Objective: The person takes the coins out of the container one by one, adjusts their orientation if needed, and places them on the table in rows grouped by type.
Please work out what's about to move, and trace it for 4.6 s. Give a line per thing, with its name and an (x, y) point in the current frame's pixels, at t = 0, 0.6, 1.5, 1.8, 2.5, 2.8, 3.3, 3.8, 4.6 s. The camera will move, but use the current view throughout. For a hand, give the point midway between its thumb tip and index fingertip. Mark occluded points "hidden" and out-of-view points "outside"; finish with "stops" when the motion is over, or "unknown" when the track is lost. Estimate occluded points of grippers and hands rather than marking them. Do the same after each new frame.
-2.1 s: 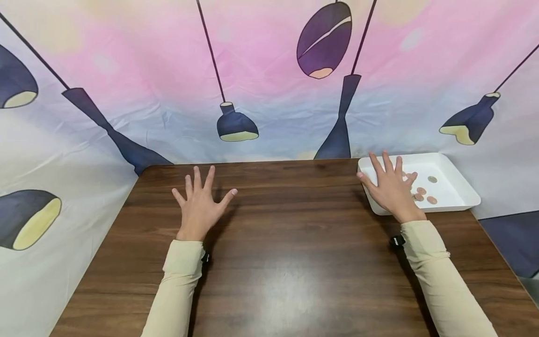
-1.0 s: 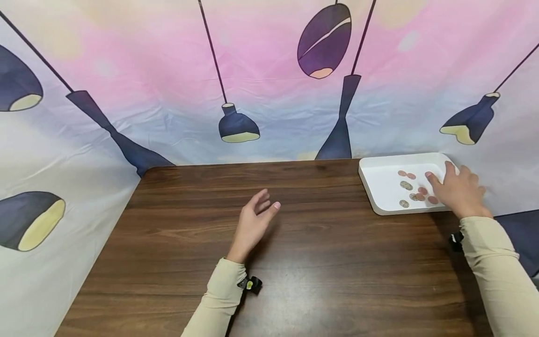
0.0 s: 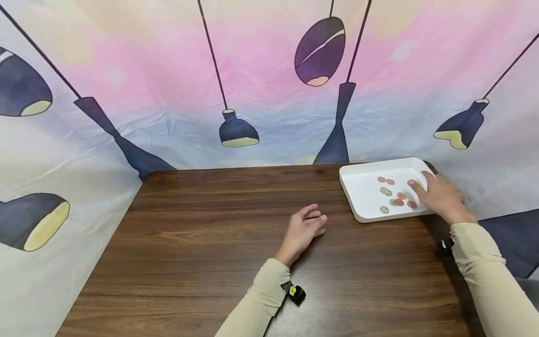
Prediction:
white plastic tray: (392, 189) (362, 197) (329, 198) (316, 197) (299, 195) (293, 194) (284, 192) (281, 191) (291, 190)
silver coin: (387, 192) (354, 200) (324, 201) (312, 200) (297, 198) (291, 196) (283, 195) (279, 194) (289, 193)
silver coin: (384, 190) (351, 198) (321, 199) (308, 198) (293, 196) (288, 195) (280, 193) (276, 192) (286, 192)
silver coin: (385, 210) (349, 217) (314, 219) (302, 217) (286, 214) (280, 213) (273, 211) (268, 210) (278, 208)
copper coin: (399, 202) (364, 211) (331, 212) (318, 211) (303, 209) (298, 207) (289, 205) (285, 203) (294, 203)
left hand: (316, 211) (312, 212) (276, 211) (262, 211) (247, 208) (241, 207) (232, 206) (228, 203) (239, 201)
right hand: (414, 175) (394, 185) (370, 195) (356, 195) (338, 193) (332, 192) (322, 190) (320, 191) (331, 195)

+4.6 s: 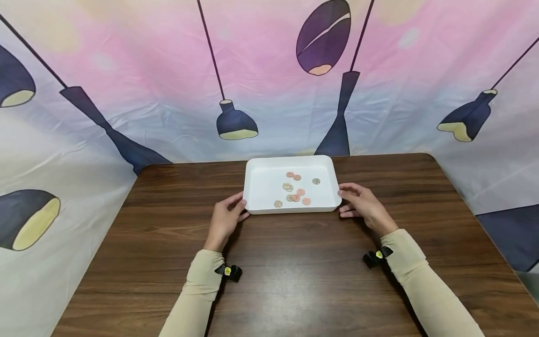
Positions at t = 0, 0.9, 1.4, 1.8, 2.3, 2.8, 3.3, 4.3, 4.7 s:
silver coin: (289, 188) (289, 187) (289, 187) (289, 187) (285, 186) (281, 186) stops
left hand: (238, 196) (263, 182) (279, 184) (279, 184) (277, 182) (279, 192) (271, 184) stops

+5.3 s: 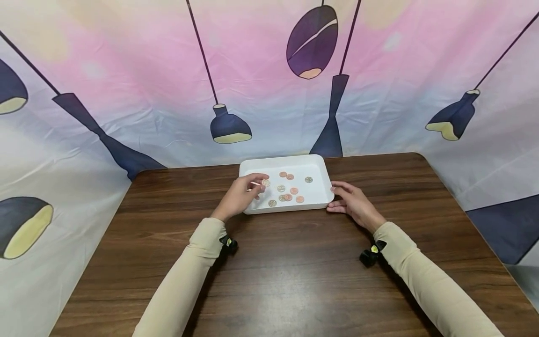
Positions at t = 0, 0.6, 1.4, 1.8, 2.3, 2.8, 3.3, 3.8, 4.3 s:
silver coin: (265, 183) (254, 196) (247, 222) stops
left hand: (259, 182) (250, 198) (240, 225) (240, 223) (242, 220) (256, 188) (269, 178) (274, 183) (276, 184)

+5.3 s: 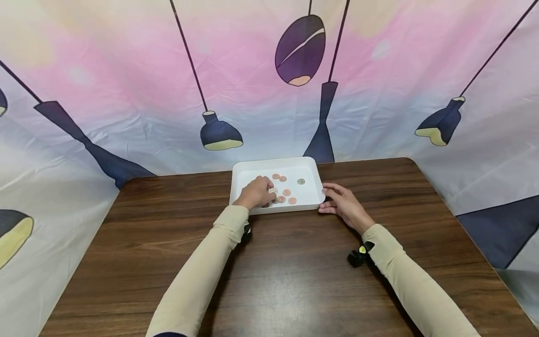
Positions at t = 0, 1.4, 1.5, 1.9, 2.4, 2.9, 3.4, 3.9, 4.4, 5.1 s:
silver coin: (273, 190) (268, 189) (268, 191) (265, 201) (259, 218) (257, 224) (262, 226) stops
left hand: (267, 193) (263, 191) (264, 193) (261, 203) (255, 219) (252, 226) (257, 225) (256, 229) (252, 221) (246, 194)

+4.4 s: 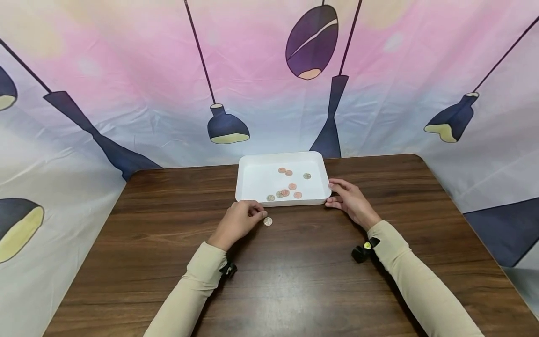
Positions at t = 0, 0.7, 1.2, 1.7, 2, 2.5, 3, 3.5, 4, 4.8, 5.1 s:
silver coin: (271, 198) (271, 198) (271, 198) (271, 196) (271, 194) (271, 194) (270, 193) (271, 193) (271, 193) (283, 200) (289, 213)
left hand: (259, 215) (253, 188) (264, 196) (265, 195) (265, 193) (264, 194) (264, 194) (265, 194) (265, 194) (279, 202) (284, 216)

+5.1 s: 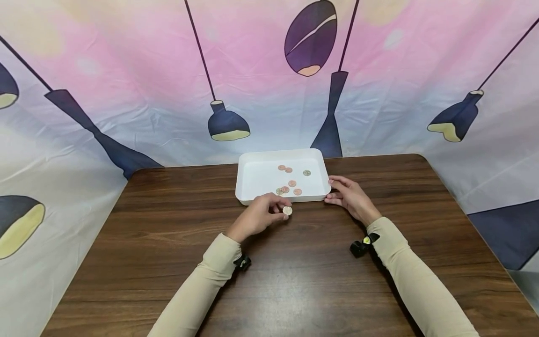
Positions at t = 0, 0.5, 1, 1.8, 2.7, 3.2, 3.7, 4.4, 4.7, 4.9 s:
left hand: (283, 213) (285, 221) (285, 220) (286, 209) (283, 183) (288, 183) (286, 183) (284, 183) (286, 183) (286, 178)

